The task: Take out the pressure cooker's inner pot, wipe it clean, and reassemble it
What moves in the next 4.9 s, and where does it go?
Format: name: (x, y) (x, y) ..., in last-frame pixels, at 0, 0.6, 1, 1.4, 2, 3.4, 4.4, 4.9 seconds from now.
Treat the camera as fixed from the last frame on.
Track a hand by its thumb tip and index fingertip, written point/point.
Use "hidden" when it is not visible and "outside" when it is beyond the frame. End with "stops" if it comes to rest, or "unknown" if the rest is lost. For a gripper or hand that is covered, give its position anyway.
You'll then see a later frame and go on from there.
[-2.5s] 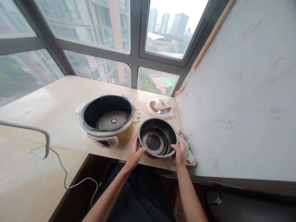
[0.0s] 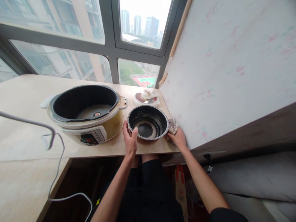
purple and white cloth: (173, 126) (177, 111) (145, 120) (142, 125) (150, 133) (156, 122) (137, 125) (151, 132)
left hand: (135, 129)/(127, 120) (135, 129)/(127, 117) (134, 130)/(128, 118) (135, 130)/(128, 119) (134, 130)/(129, 119) (134, 129)/(129, 119) (132, 128)/(124, 121) (128, 128)/(127, 120)
right hand: (169, 134)/(173, 127) (178, 112)/(178, 110) (144, 117)/(143, 115) (138, 133)/(133, 123) (154, 139)/(147, 135) (160, 122)/(154, 120) (136, 128)/(133, 121) (156, 137)/(149, 131)

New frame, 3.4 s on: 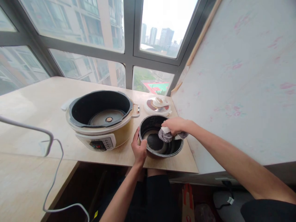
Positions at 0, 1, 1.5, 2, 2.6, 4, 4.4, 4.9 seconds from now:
purple and white cloth: (169, 134) (149, 137) (163, 146) (174, 125) (154, 109) (161, 142) (159, 134) (161, 145)
left hand: (144, 139)/(140, 127) (143, 138)/(134, 128) (138, 137)/(137, 127) (144, 137)/(140, 124) (144, 137)/(141, 124) (141, 133)/(140, 126) stops
right hand: (173, 134)/(165, 131) (146, 139)/(144, 130) (168, 151)/(160, 144) (178, 127)/(175, 122) (158, 114)/(154, 108) (160, 147)/(159, 144) (158, 134)/(158, 127) (157, 153)/(154, 149)

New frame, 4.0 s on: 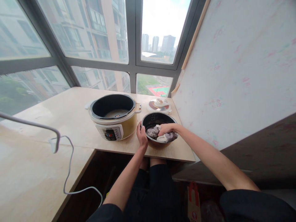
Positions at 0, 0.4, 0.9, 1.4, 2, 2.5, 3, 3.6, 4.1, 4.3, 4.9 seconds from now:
purple and white cloth: (160, 134) (160, 129) (161, 137) (161, 133) (156, 132) (164, 138) (162, 133) (156, 132) (160, 140) (163, 141) (153, 131)
right hand: (159, 138)/(159, 136) (158, 129)/(159, 123) (157, 143)/(155, 141) (158, 134)/(158, 130) (153, 134)/(151, 130) (165, 142)/(161, 143) (160, 131)/(158, 131) (152, 129)/(152, 124) (157, 144)/(153, 141) (165, 142)/(160, 139) (150, 130)/(149, 126)

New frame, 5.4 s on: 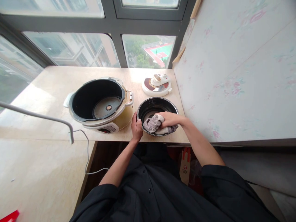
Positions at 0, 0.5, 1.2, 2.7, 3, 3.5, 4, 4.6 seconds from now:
black and gold inner pot: (158, 116) (158, 117) (158, 119) (154, 111) (152, 112) (153, 112) (156, 116) (154, 119)
purple and white cloth: (157, 125) (150, 118) (147, 105) (186, 117) (191, 120) (172, 114) (177, 102) (178, 104)
left hand: (139, 120)/(138, 111) (138, 120)/(138, 112) (139, 119)/(137, 111) (160, 124)/(164, 123) (158, 117)/(160, 115) (158, 114)/(162, 111) (151, 119)/(153, 118) (142, 121)/(144, 124)
right hand: (159, 129)/(154, 122) (147, 120)/(146, 114) (148, 104)/(147, 97) (192, 115)/(188, 110) (191, 118)/(196, 114) (168, 119)/(181, 105) (173, 100)/(173, 96) (173, 102)/(173, 98)

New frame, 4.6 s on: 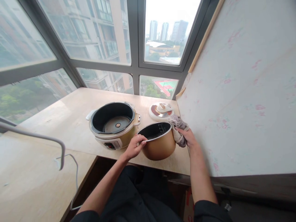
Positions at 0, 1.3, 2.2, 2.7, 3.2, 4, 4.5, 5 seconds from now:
purple and white cloth: (179, 130) (172, 143) (182, 134) (179, 133) (174, 141) (175, 140) (179, 137) (183, 134)
left hand: (146, 141)/(147, 144) (158, 143)/(159, 146) (149, 139)/(148, 141) (148, 135)/(148, 138) (161, 139)/(160, 138) (148, 134)/(144, 143) (141, 134)/(138, 142) (144, 133)/(148, 134)
right hand: (175, 128)/(175, 124) (171, 145)/(176, 134) (181, 136)/(175, 126) (178, 133)/(174, 127) (171, 138)/(170, 130) (172, 141)/(169, 126) unknown

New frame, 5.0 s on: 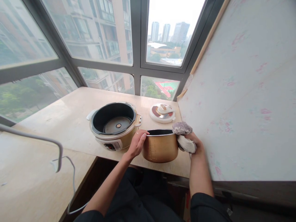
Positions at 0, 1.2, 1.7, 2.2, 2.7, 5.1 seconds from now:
black and gold inner pot: (160, 146) (157, 139) (158, 141) (162, 139) (165, 129) (162, 143)
purple and white cloth: (184, 136) (175, 142) hidden hidden (180, 145) hidden
left hand: (145, 134)/(149, 136) (152, 136)/(153, 141) (147, 139)/(148, 145) (143, 128)/(145, 135) (143, 123)/(144, 132) (162, 157)/(160, 158)
right hand: (181, 134)/(178, 130) (174, 140)/(176, 129) unknown

